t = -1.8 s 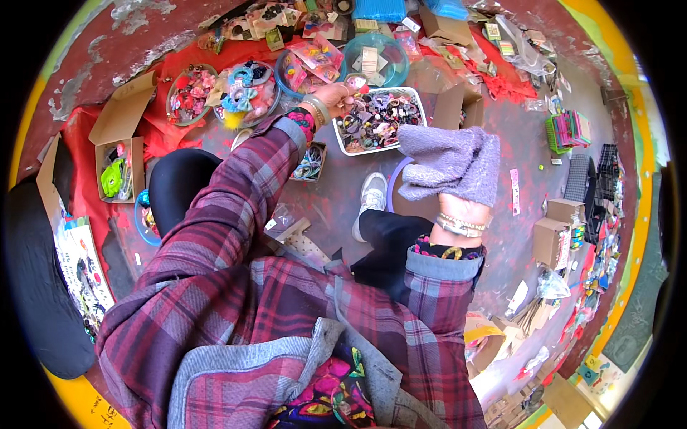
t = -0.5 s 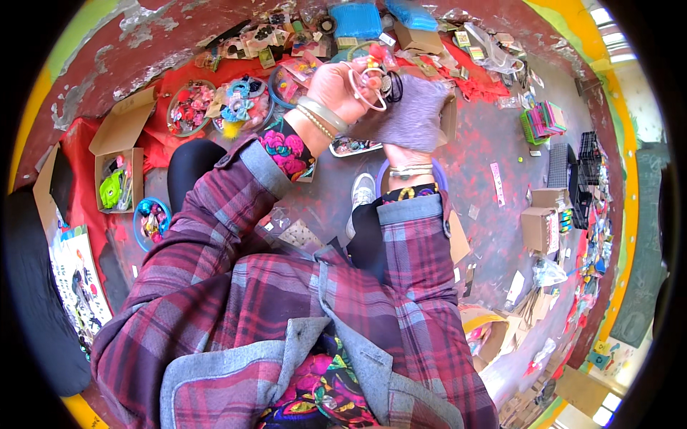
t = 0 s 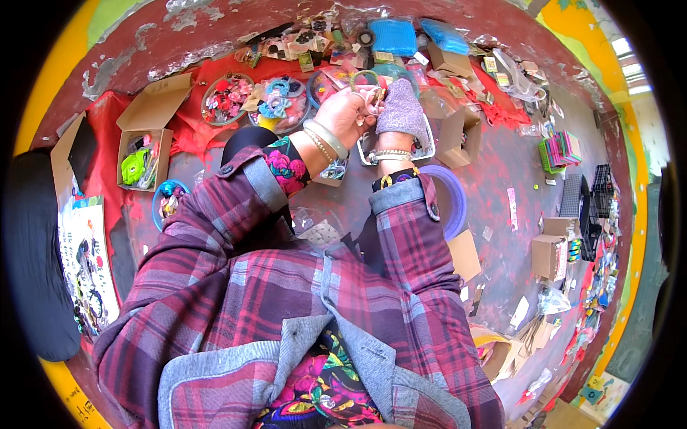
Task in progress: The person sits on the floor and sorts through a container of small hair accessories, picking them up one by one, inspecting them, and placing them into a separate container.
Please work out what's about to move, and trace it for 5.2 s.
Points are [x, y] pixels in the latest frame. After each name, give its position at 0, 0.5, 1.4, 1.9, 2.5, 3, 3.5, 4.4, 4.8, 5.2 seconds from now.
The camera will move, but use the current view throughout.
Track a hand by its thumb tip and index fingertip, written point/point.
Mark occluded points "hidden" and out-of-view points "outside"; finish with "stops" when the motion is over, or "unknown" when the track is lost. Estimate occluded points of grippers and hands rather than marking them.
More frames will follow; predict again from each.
purple fluffy cloth: [400, 109] [371, 92] [386, 104] [399, 102] [385, 110] [365, 111] [398, 127] stops
bunch of pink, olive and black hair ties: [370, 93] [349, 100] [361, 108] [361, 108] [332, 78] [331, 87] [313, 117] hidden hidden hidden
left hand: [372, 92]/[380, 90] [357, 98]/[357, 94] [365, 101]/[372, 101] [365, 99]/[374, 93] [325, 70]/[340, 68] [345, 80]/[362, 79] [310, 107]/[313, 106] [304, 159]/[305, 153] [299, 159]/[297, 156] [310, 158]/[314, 149]
right hand: [388, 88]/[385, 94] [368, 84]/[364, 79] [388, 85]/[371, 85] [397, 93]/[385, 86] [370, 88]/[368, 80] [343, 99]/[345, 95] [407, 93]/[398, 94] [408, 97]/[404, 116] [398, 96]/[397, 117] [409, 101]/[398, 107]

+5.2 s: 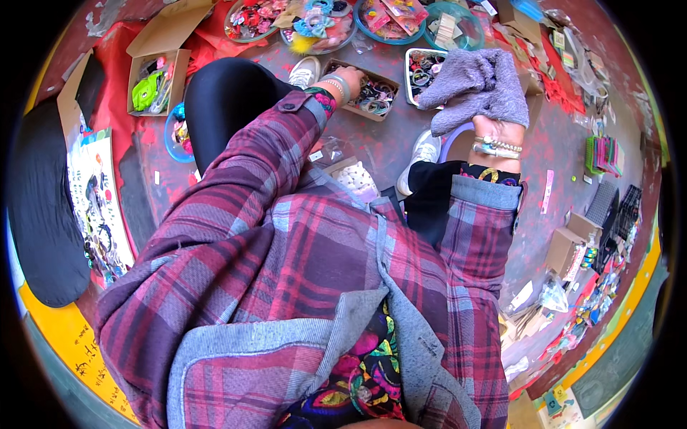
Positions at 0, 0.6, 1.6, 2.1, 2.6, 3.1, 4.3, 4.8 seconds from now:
purple fluffy cloth: [480, 89] [515, 113] [562, 143] [492, 156] [515, 142] [498, 154] [514, 122] [492, 68]
bunch of pastel beaded hair ties: hidden hidden hidden hidden hidden [448, 66] [500, 79] [449, 54]
left hand: [354, 86]/[359, 77] [371, 89]/[367, 87] [375, 109]/[377, 107] [426, 76]/[424, 75] [437, 79]/[454, 73] [445, 69]/[443, 65] [496, 52]/[505, 68] [451, 32]/[460, 45]
right hand: [505, 62]/[491, 64] [546, 98]/[536, 88] [596, 150]/[594, 146] [493, 132]/[483, 139] [515, 127]/[507, 136] [484, 127]/[482, 131] [527, 99]/[522, 78] [485, 51]/[486, 40]

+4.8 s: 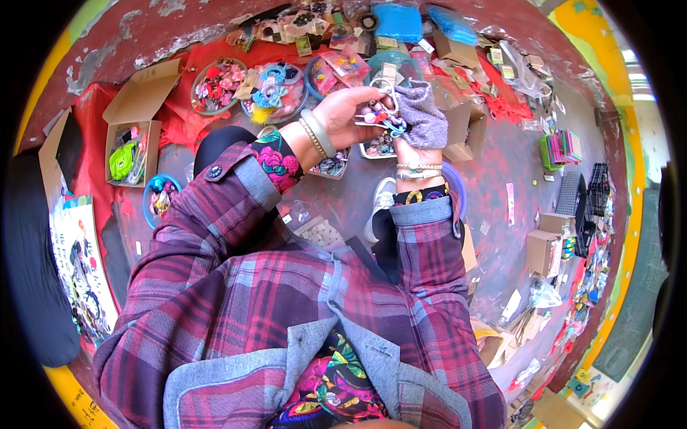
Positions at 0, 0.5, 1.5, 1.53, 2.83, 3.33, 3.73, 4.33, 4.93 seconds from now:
purple fluffy cloth: [420, 114] [410, 106] [407, 106] [405, 105] [416, 107] [411, 104] [418, 115] [399, 106] [416, 113]
bunch of pastel beaded hair ties: [381, 112] [365, 93] [376, 98] [374, 96] [382, 102] [379, 100] [375, 89] [357, 82] [320, 124]
left hand: [380, 91]/[389, 100] [354, 74]/[369, 76] [362, 78]/[374, 80] [363, 79]/[375, 79] [383, 104]/[389, 95] [382, 101]/[393, 94] [365, 88]/[379, 85] [356, 80]/[368, 76] [320, 126]/[330, 117]
right hand: [411, 100]/[410, 90] [384, 89]/[386, 79] [393, 85]/[383, 85] [390, 87]/[381, 85] [419, 83]/[410, 85] [390, 96]/[389, 80] [445, 85]/[430, 82] [376, 98]/[382, 71] [408, 93]/[405, 88]

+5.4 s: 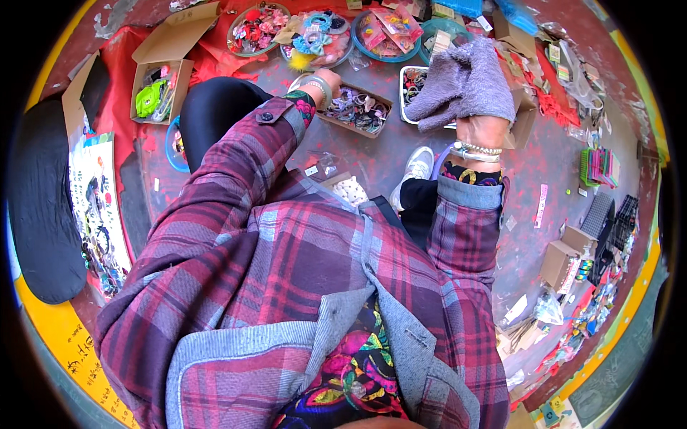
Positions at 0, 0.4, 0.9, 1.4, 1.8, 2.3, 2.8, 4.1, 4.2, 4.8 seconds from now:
purple fluffy cloth: [467, 84] [476, 90] [469, 90] [567, 148] [557, 137] [560, 149] [554, 147] [476, 90] [470, 90] [477, 91]
light teal hair ties with bows: hidden hidden hidden hidden hidden hidden hidden [434, 67] [432, 67] [377, 82]
left hand: [338, 94]/[334, 87] [366, 106]/[363, 97] [363, 103]/[357, 102] [367, 110]/[362, 108] [377, 110]/[371, 112] [425, 113]/[434, 97] [425, 90]/[427, 89] [444, 49]/[445, 43] [443, 54]/[446, 48] [383, 71]/[384, 68]
right hand: [473, 55]/[465, 46] [505, 69]/[490, 54] [498, 68]/[482, 56] [581, 137]/[575, 121] [567, 157]/[564, 144] [586, 155]/[579, 130] [581, 149]/[572, 121] [477, 63]/[467, 51] [461, 62]/[454, 51] [496, 65]/[476, 62]

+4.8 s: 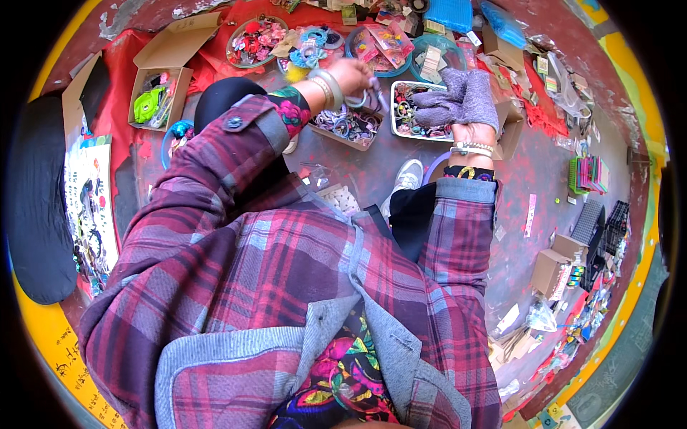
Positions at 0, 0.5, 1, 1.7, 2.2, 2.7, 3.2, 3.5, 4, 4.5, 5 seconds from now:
purple fluffy cloth: [462, 100] [457, 104] [442, 95] [443, 99] [442, 102] [460, 105] [463, 110] [491, 121] [507, 139] [537, 148] [529, 182]
light teal hair ties with bows: [367, 94] [346, 115] [393, 75] [422, 87] [412, 87] [381, 82] hidden hidden hidden hidden hidden
left hand: [373, 84]/[375, 81] [349, 111]/[344, 112] [375, 59]/[385, 67] [406, 69]/[414, 72] [405, 75]/[404, 75] [379, 76]/[373, 77] [354, 121]/[350, 117] [368, 135]/[372, 128] [362, 145]/[367, 138] [356, 135]/[360, 135] [394, 136]/[395, 132]
right hand: [479, 74]/[461, 73] [474, 78]/[456, 77] [449, 68]/[434, 68] [454, 68]/[445, 63] [453, 68]/[431, 70] [478, 78]/[465, 74] [489, 86]/[474, 83] [513, 102]/[502, 96] [539, 129]/[524, 120] [570, 152]/[564, 136] [554, 184]/[550, 170]

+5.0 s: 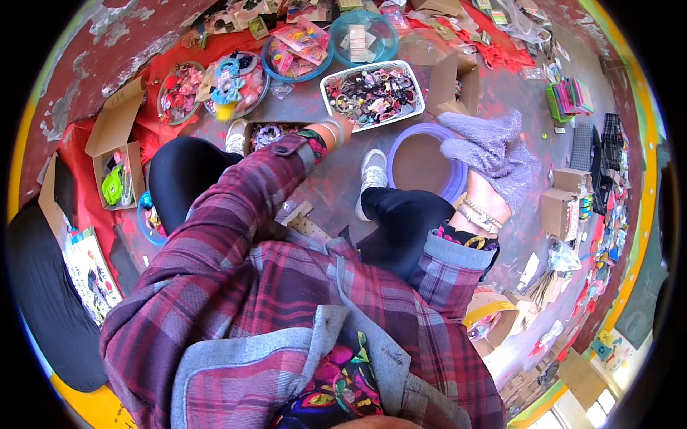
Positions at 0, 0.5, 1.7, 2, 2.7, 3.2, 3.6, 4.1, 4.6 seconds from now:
purple fluffy cloth: [492, 152] [490, 148] [475, 162] [473, 148] [468, 134] [420, 111] [347, 98] [352, 87] [345, 95]
white rectangular basket of hair ties: [372, 97] [371, 105] [366, 122] stops
bunch of dark beaded hair ties: hidden hidden hidden hidden [370, 92] [347, 65] [309, 73] [311, 80] [300, 65]
left hand: [340, 136]/[341, 131] [359, 154]/[360, 148] [383, 119]/[394, 108] [378, 102]/[379, 96] [368, 91]/[368, 94] [341, 45]/[359, 45] [316, 69]/[334, 64] [287, 66]/[306, 55] [293, 61]/[306, 44]
right hand: [524, 144]/[515, 130] [527, 141]/[514, 119] [511, 163]/[494, 140] [513, 142]/[500, 113] [501, 120]/[486, 101] [454, 87]/[438, 73] [318, 87]/[320, 69] [369, 55]/[331, 49] [321, 69]/[320, 57]

